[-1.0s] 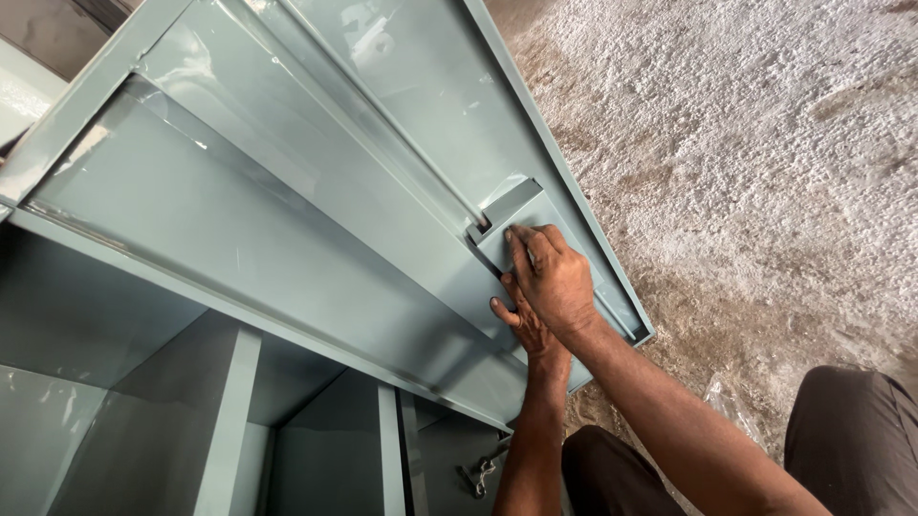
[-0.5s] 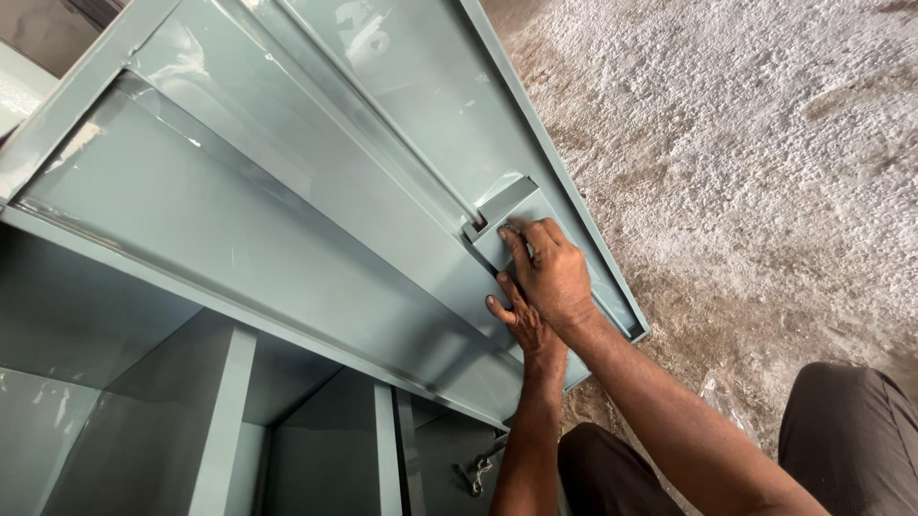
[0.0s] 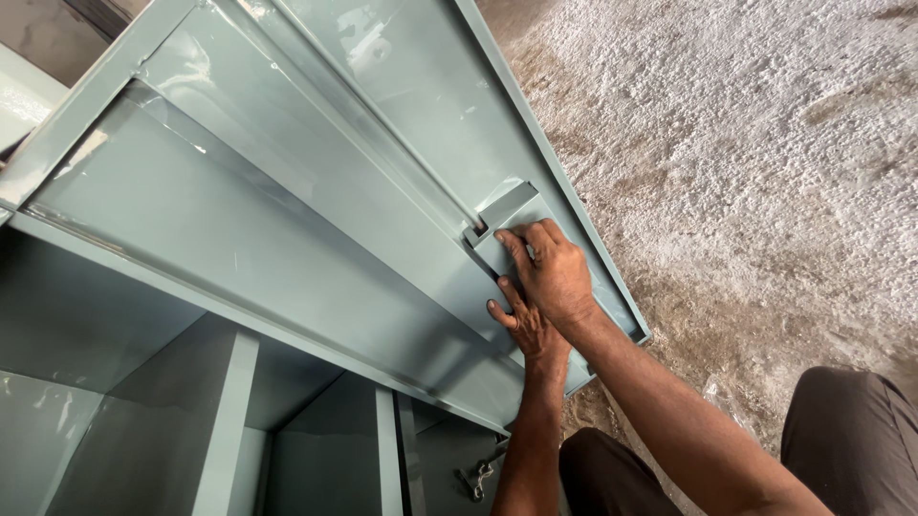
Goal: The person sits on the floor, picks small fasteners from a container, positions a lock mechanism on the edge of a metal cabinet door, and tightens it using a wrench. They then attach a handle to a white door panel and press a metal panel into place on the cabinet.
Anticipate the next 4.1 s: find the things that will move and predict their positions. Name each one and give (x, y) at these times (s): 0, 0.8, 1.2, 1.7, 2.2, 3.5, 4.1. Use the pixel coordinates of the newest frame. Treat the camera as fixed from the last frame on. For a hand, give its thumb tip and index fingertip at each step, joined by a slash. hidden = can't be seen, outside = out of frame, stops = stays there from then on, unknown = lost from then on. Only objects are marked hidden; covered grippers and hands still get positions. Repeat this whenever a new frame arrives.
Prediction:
left hand: (571, 298)/(533, 267) (575, 297)/(543, 262) (589, 287)/(566, 259) (614, 298)/(574, 274) (593, 307)/(556, 295) (576, 295)/(556, 280) (586, 291)/(565, 277)
right hand: (502, 243)/(513, 239) (512, 246)/(526, 237) (523, 234)/(538, 233) (691, 279)/(679, 274) (672, 241)/(669, 245) (581, 293)/(582, 288) (588, 291)/(588, 283)

